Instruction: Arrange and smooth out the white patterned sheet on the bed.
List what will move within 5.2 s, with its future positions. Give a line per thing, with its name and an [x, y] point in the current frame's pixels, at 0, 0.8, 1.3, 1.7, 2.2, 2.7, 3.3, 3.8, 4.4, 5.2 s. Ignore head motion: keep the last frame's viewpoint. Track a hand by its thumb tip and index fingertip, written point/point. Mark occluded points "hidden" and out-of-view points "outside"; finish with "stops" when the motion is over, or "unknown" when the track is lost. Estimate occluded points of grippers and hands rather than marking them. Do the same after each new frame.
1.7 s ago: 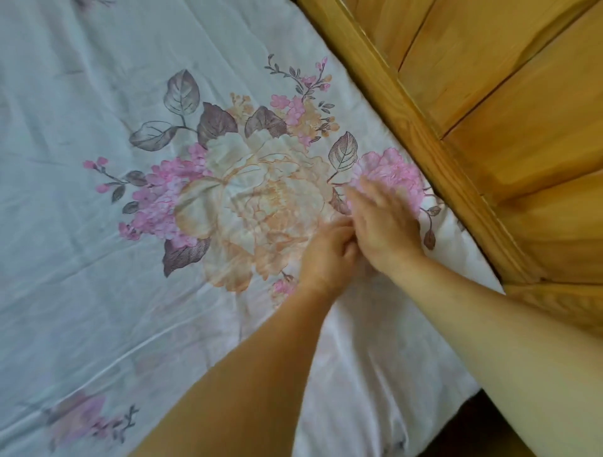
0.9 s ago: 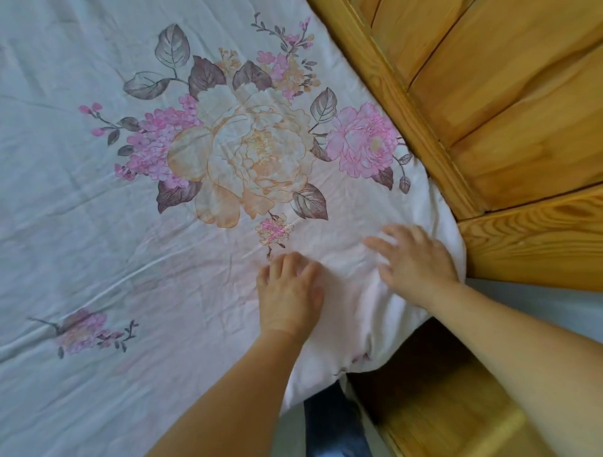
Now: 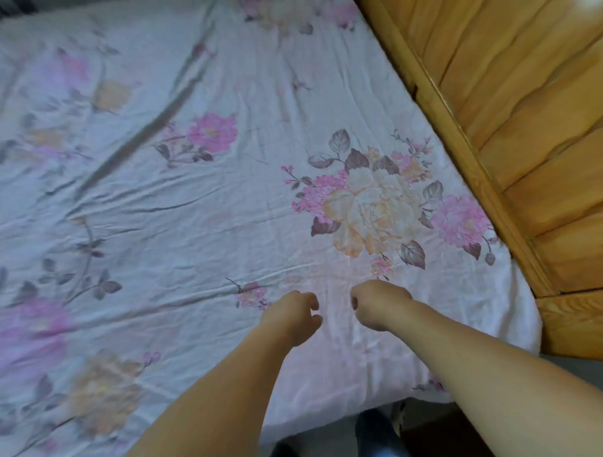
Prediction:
white floral bed sheet: [236, 198] [236, 198] [236, 198] [236, 198] [219, 250] [223, 252] [256, 248] [256, 248] [266, 152] [285, 97]
left hand: [321, 311]/[316, 302] [67, 341]/[78, 328] [158, 399]/[165, 388] [248, 389]/[256, 374] [265, 380]/[273, 371] [277, 397]/[281, 386] [338, 385]/[340, 370] [354, 329]/[354, 314] [313, 208]/[316, 202] [358, 129]/[367, 122]
right hand: [368, 304]/[357, 305] [137, 313]/[140, 314] [249, 372]/[244, 373] [318, 368]/[303, 357] [315, 359]/[305, 355] [329, 378]/[319, 375] [421, 338]/[408, 334] [440, 290]/[425, 279] [352, 189]/[344, 180] [389, 110]/[390, 104]

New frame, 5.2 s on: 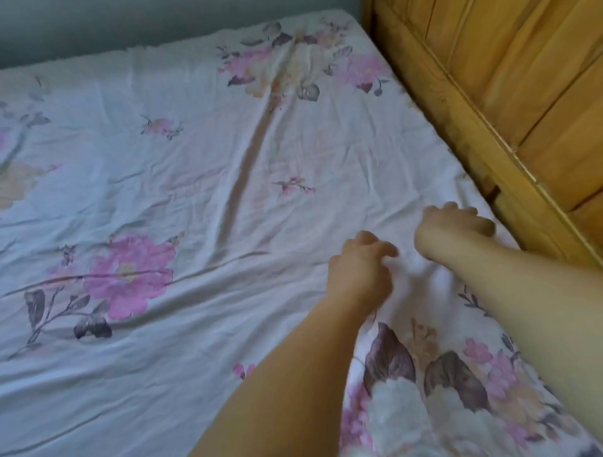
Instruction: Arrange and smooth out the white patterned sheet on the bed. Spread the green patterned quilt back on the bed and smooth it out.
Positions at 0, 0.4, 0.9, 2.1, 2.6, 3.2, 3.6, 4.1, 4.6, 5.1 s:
white floral bed sheet: [226, 217] [238, 193] [239, 170] [323, 216] [267, 246] [233, 433] outside hidden hidden hidden
left hand: [376, 266]/[393, 249] [311, 225]/[306, 200] [296, 204]/[287, 188] [308, 206]/[295, 189] [435, 385]/[418, 326] outside unknown
right hand: [436, 227]/[434, 210] [379, 199]/[386, 178] [328, 144]/[345, 131] [386, 195]/[391, 173] [481, 328]/[473, 289] outside unknown

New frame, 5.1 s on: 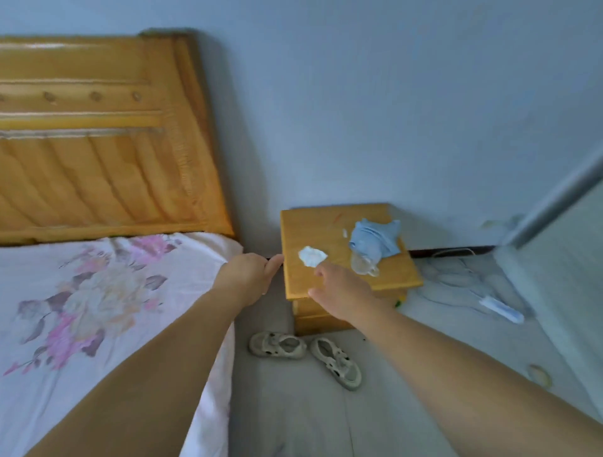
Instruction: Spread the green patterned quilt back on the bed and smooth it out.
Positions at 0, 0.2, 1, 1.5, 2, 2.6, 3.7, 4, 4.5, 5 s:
left hand: [278, 253]/[265, 286] [392, 288]/[382, 314] outside outside unknown
right hand: [310, 284]/[314, 274] [443, 330]/[441, 306] outside unknown

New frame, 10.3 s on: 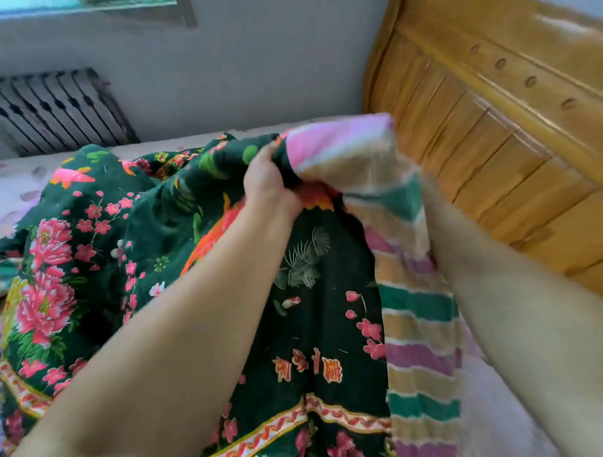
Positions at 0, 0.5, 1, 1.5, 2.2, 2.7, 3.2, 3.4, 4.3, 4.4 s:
green koi-patterned quilt: hidden [241, 256] [241, 256] [263, 313] [258, 341] [238, 303] [208, 263] [220, 224] [250, 208] [248, 212]

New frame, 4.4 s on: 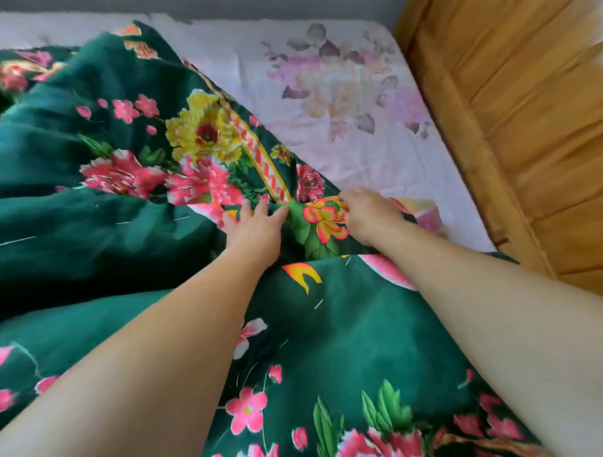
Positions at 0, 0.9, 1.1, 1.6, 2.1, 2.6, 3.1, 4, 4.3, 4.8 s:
green koi-patterned quilt: [188, 250] [221, 146] [234, 102] [224, 115] [183, 195] outside outside [181, 408] [248, 288] [241, 227]
left hand: [272, 244]/[282, 201] [281, 248]/[267, 215] [279, 244]/[265, 214] [276, 245]/[262, 213] [261, 176]/[274, 140] [233, 326]/[244, 273] outside/[289, 321] [358, 316]/[321, 288] unknown
right hand: [350, 214]/[341, 205] [300, 214]/[322, 186] [299, 214]/[321, 188] [299, 212]/[320, 186] [330, 190]/[320, 168] [323, 330]/[373, 305] [363, 403]/[383, 367] [514, 280]/[507, 241] outside [418, 119]/[429, 93]

